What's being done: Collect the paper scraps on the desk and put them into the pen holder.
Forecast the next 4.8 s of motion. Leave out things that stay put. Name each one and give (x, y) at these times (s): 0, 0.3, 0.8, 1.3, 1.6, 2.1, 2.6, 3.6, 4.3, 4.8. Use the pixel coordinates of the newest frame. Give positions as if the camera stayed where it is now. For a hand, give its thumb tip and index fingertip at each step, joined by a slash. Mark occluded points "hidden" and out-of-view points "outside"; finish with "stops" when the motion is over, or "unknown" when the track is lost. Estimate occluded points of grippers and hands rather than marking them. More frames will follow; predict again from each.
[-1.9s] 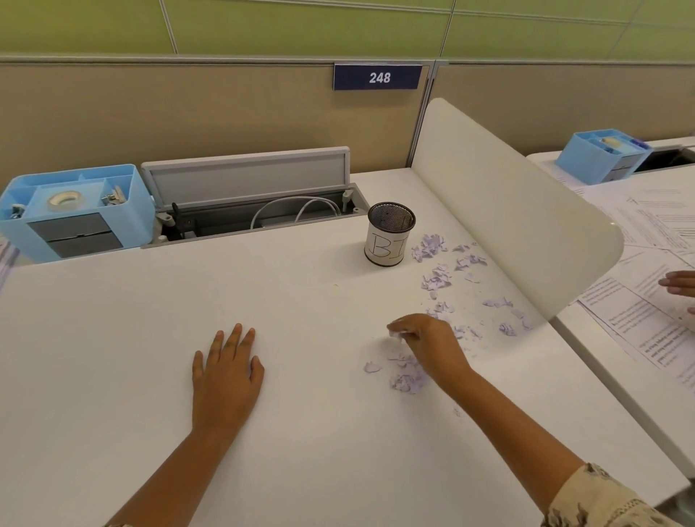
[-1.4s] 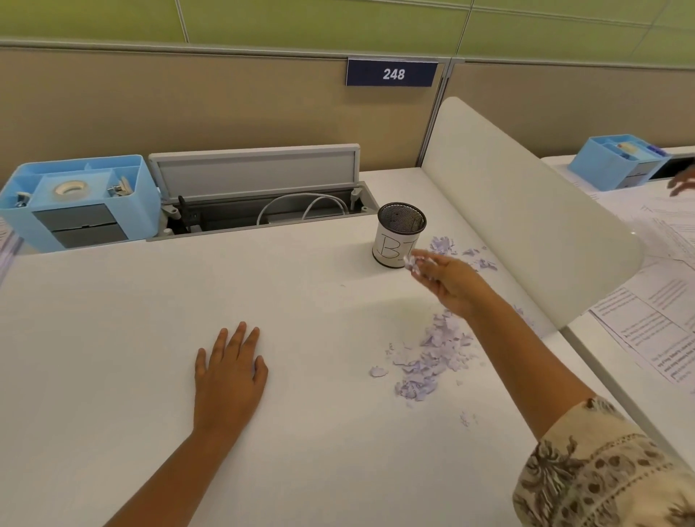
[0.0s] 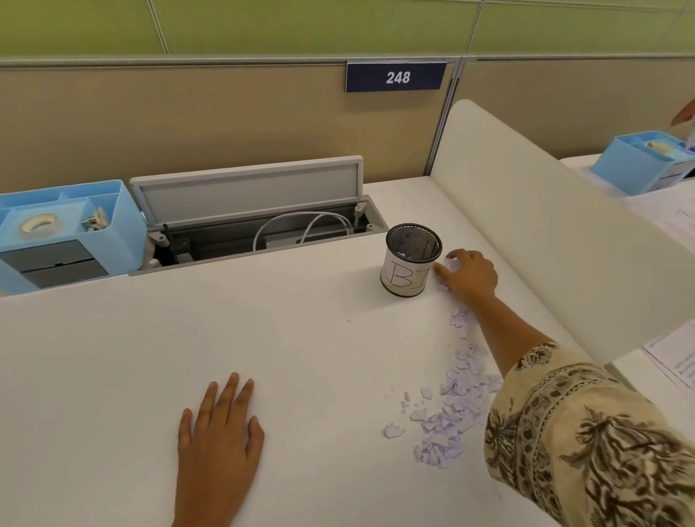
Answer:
pile of purple paper scraps: (456, 407) (454, 408) (456, 389) (453, 386) (457, 388) (457, 388) (457, 388) (449, 406) (474, 382) (457, 400)
right hand: (437, 264)/(450, 259) (440, 295)/(444, 292) (544, 338)/(535, 322) (507, 359)/(498, 317) (477, 308)/(505, 283) (452, 282)/(457, 262) (467, 284)/(449, 291) (396, 319)/(403, 322) (366, 335)/(402, 307) (453, 334)/(468, 313)

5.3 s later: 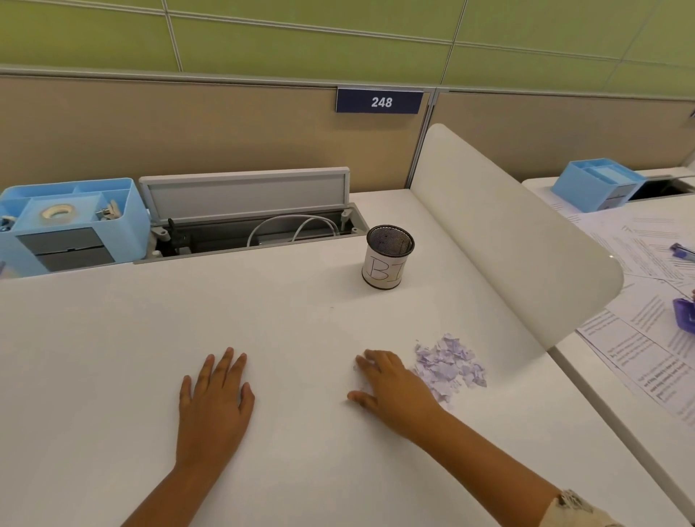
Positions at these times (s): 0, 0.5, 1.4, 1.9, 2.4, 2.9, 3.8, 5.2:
pile of purple paper scraps: (447, 367) (445, 373) (405, 392) (405, 392) (405, 392) (405, 392) (430, 392) (427, 396)
pinch of purple paper scraps: hidden hidden (410, 330) (397, 238) hidden hidden hidden hidden
right hand: (345, 388)/(357, 349) (370, 421)/(358, 398) (408, 325)/(400, 322) (387, 235)/(386, 232) (382, 228)/(385, 229) (332, 296)/(332, 292) (463, 357)/(466, 339) (433, 296)/(427, 288)

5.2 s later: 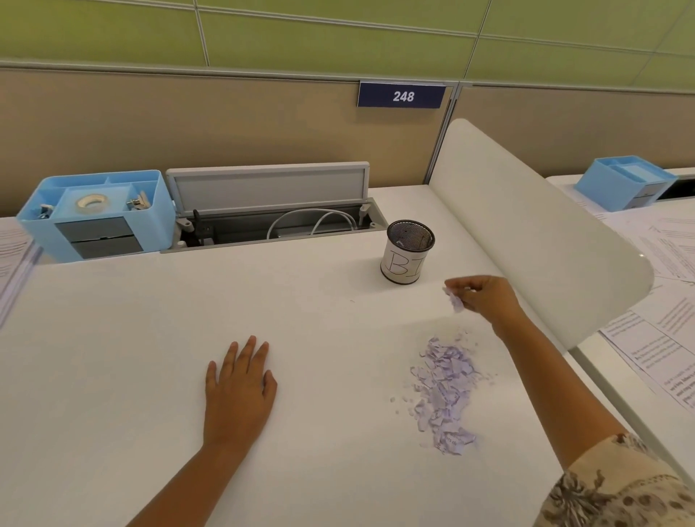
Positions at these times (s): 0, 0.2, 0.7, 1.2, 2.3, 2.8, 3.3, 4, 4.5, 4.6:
pile of purple paper scraps: (445, 389) (445, 389) (445, 389) (445, 389) (434, 388) (432, 383) (432, 383) (427, 380) stops
pinch of purple paper scraps: (454, 298) (434, 247) hidden hidden hidden hidden hidden hidden hidden hidden
right hand: (454, 292)/(448, 283) (430, 237)/(428, 229) (434, 226)/(410, 220) (470, 328)/(461, 315) (452, 399)/(479, 361) (486, 381)/(509, 370) (470, 363)/(488, 343) (450, 349)/(469, 326) (461, 354)/(450, 342) (465, 362)/(454, 350)

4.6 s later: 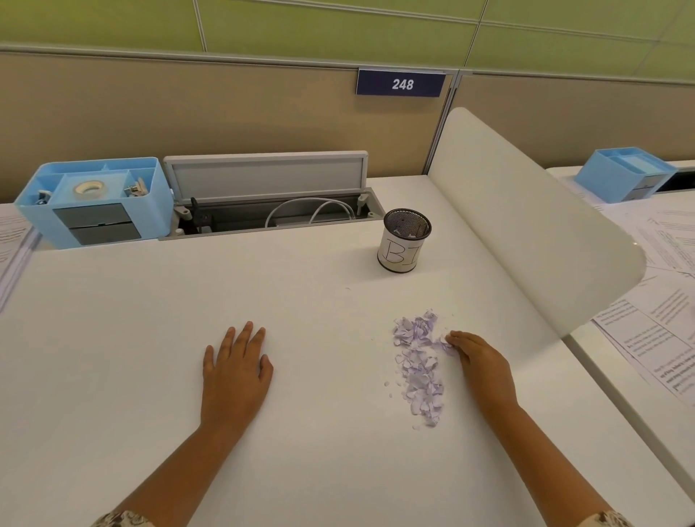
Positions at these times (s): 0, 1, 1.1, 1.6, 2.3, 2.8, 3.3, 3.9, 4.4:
pinch of purple paper scraps: (447, 346) (448, 270) (441, 245) hidden hidden hidden hidden hidden hidden
right hand: (459, 349)/(449, 337) (449, 271)/(452, 263) (441, 240)/(445, 232) (427, 216)/(413, 200) (447, 375)/(487, 354) (436, 316)/(460, 295) (443, 324)/(435, 316) (462, 352)/(462, 322) (424, 351)/(419, 329)

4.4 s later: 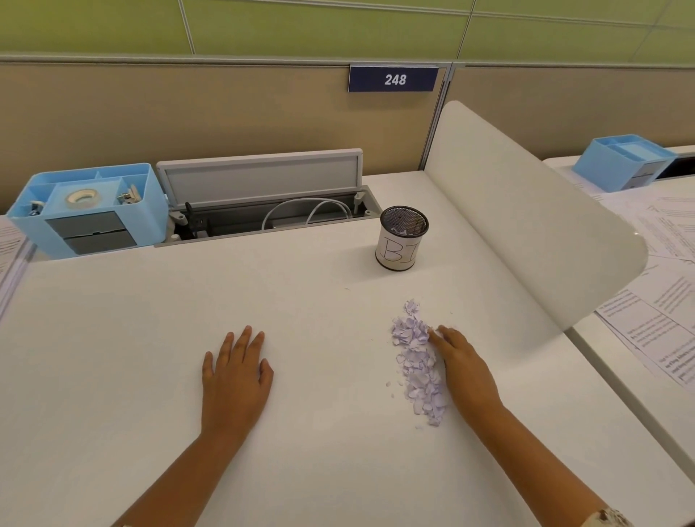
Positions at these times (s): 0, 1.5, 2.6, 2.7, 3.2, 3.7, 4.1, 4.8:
pile of purple paper scraps: (418, 363) (400, 366) (400, 366) (400, 366) (400, 366) (400, 366) (408, 362) (414, 365)
right hand: (425, 350)/(419, 328) (414, 228)/(413, 222) (366, 300)/(342, 282) (377, 305)/(352, 287) (440, 304)/(457, 286) (431, 348)/(455, 321) (418, 345)/(446, 321) (411, 310)/(399, 299)

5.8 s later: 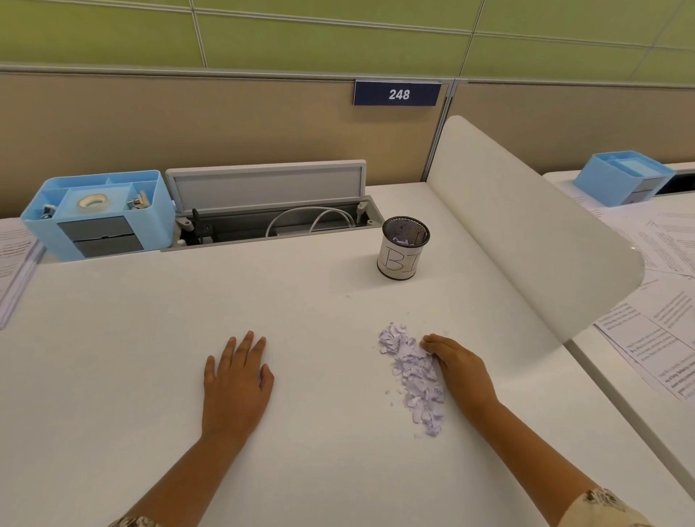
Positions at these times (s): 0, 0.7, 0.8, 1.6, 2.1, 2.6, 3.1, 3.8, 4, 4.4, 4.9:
pinch of purple paper scraps: hidden (441, 328) (444, 314) (403, 236) hidden hidden hidden hidden hidden hidden hidden
right hand: (434, 357)/(423, 342) (444, 326)/(439, 318) (445, 314)/(440, 307) (413, 227)/(408, 217) (459, 273)/(464, 252) (431, 364)/(459, 332) (421, 338)/(435, 312) (437, 323)/(420, 297) (430, 334)/(415, 316) (429, 355)/(439, 329) (416, 342)/(421, 332)

